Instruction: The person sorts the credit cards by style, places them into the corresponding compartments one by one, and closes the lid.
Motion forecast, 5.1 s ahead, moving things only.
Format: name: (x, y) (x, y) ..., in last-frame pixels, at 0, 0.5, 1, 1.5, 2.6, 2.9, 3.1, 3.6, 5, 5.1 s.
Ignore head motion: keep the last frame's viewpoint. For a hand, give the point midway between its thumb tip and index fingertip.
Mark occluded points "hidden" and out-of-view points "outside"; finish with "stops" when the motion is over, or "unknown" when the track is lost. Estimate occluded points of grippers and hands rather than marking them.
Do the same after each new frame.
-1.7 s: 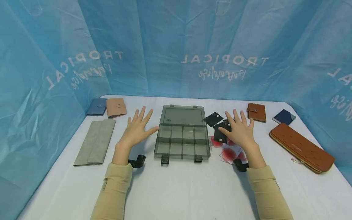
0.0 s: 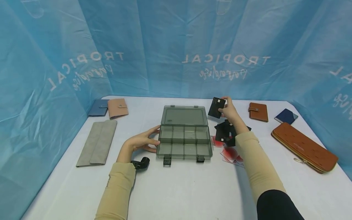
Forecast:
black credit card: (217, 108) (195, 108) (175, 126) (172, 134) stops
black credit card: (222, 134) (222, 134) (222, 134) (222, 134) (222, 134) (222, 134) (222, 134) (224, 130) (195, 135) (195, 135)
right hand: (215, 104) (194, 104) (174, 121) (172, 130) (193, 121) (211, 126) (217, 131) (220, 123) (195, 132) (195, 131)

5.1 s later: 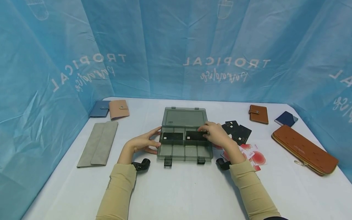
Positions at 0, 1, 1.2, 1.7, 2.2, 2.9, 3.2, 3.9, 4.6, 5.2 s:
black credit card: (227, 128) (224, 130) (224, 129) (222, 127) (218, 119) (187, 122) (178, 130) (173, 135) stops
right hand: (196, 133) (224, 128) (226, 132) (227, 123) (219, 113) (188, 121) (179, 125) (174, 131) (187, 126) (226, 127)

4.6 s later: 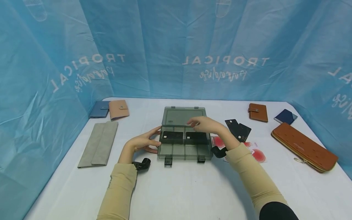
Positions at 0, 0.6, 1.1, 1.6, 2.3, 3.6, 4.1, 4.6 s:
black credit card: (243, 132) (243, 132) (240, 132) (239, 126) (204, 123) (195, 137) stops
right hand: (187, 125) (226, 126) (236, 130) (235, 118) (208, 122) (207, 125) (232, 130) (231, 130)

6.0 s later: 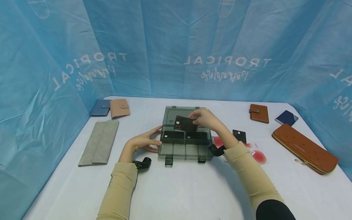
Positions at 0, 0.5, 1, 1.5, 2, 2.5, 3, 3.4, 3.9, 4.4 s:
black credit card: (186, 124) (176, 133) (174, 134) stops
black credit card: (240, 136) (240, 136) (240, 136) (240, 136) (236, 133) (232, 129) (225, 123) (226, 123) (221, 116) (198, 130)
right hand: (187, 120) (178, 127) (175, 129) (177, 130) (213, 126) (224, 138) (223, 125) (227, 124) (220, 115) (198, 124)

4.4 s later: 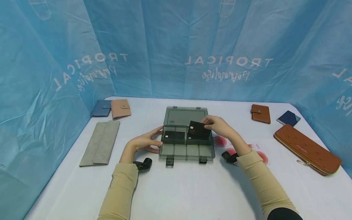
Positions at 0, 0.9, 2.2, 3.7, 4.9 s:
black credit card: (199, 130) (198, 136) stops
white card with red circle: (222, 141) (222, 141) (226, 134) (179, 147) (173, 151)
right hand: (199, 125) (200, 130) (224, 130) (179, 142) (213, 135)

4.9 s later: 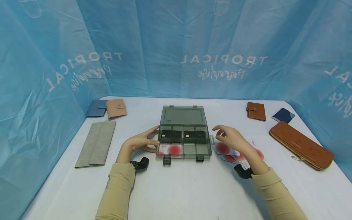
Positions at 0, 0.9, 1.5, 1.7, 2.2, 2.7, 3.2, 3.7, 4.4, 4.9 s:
white card with red circle: (227, 149) (228, 141) (213, 128) (203, 137) (196, 149) stops
white card with red circle: (241, 158) (241, 158) (241, 158) (241, 158) (241, 158) (241, 158) (241, 155) (241, 152) (231, 133) (201, 132)
right hand: (209, 134) (220, 135) (213, 120) (201, 131) (197, 144) (198, 146) (219, 149) (230, 153) (228, 130) (197, 124)

